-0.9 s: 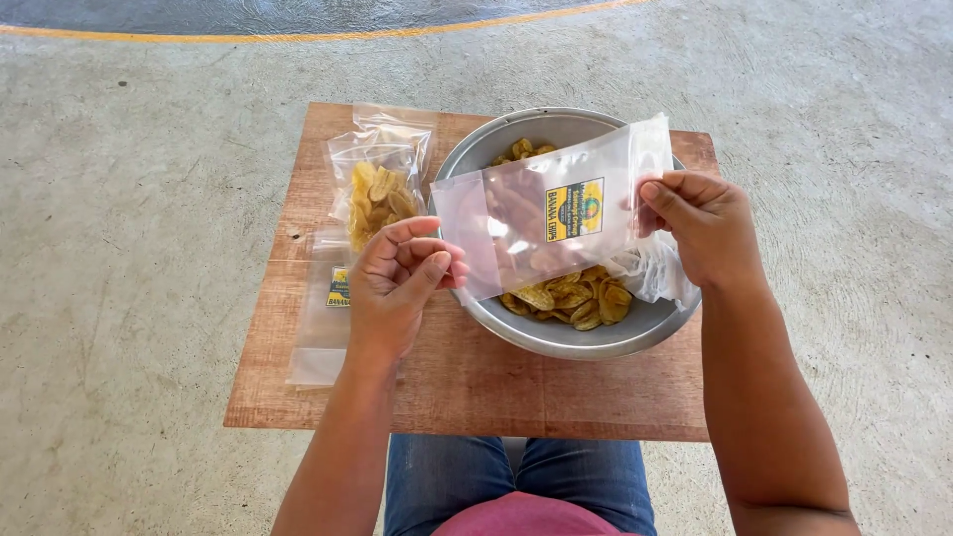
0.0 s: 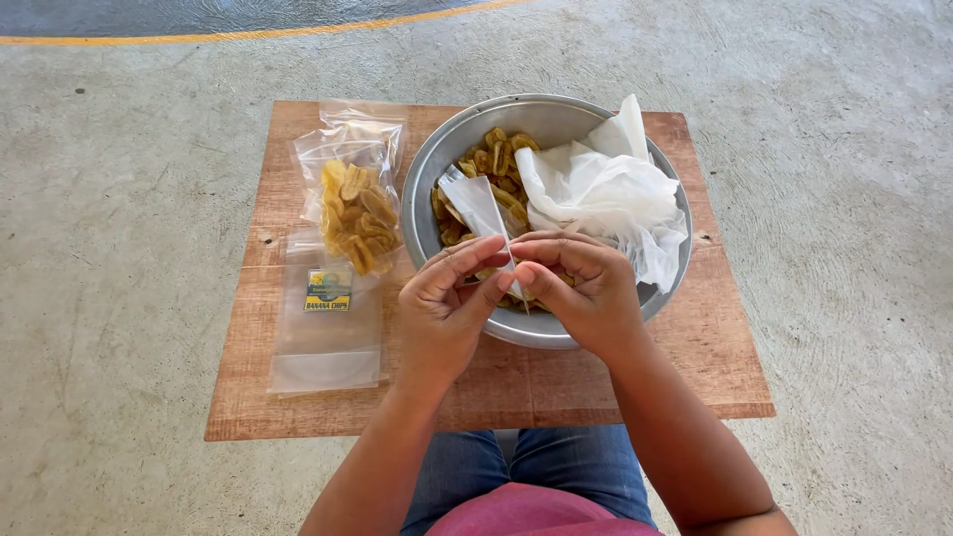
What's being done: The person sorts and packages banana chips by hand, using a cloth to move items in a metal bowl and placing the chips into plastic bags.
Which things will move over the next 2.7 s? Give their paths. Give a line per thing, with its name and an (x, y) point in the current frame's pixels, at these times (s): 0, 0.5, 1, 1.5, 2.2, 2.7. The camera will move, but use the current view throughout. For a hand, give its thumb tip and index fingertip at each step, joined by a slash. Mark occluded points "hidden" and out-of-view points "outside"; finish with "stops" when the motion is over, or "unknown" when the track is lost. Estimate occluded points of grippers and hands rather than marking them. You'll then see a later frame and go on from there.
empty clear plastic bag with banana chips label: (482, 213) (488, 204) (512, 206) (491, 199) (472, 192) (418, 208)
left hand: (509, 277)/(500, 240) (509, 280)/(498, 237) (485, 256)/(485, 237) (500, 249)/(491, 235) (526, 264)/(544, 223) (476, 282)/(482, 218)
right hand: (519, 269)/(514, 251) (523, 266)/(511, 258) (524, 261)/(534, 266) (514, 277)/(525, 275) (527, 241)/(548, 263) (518, 251)/(519, 240)

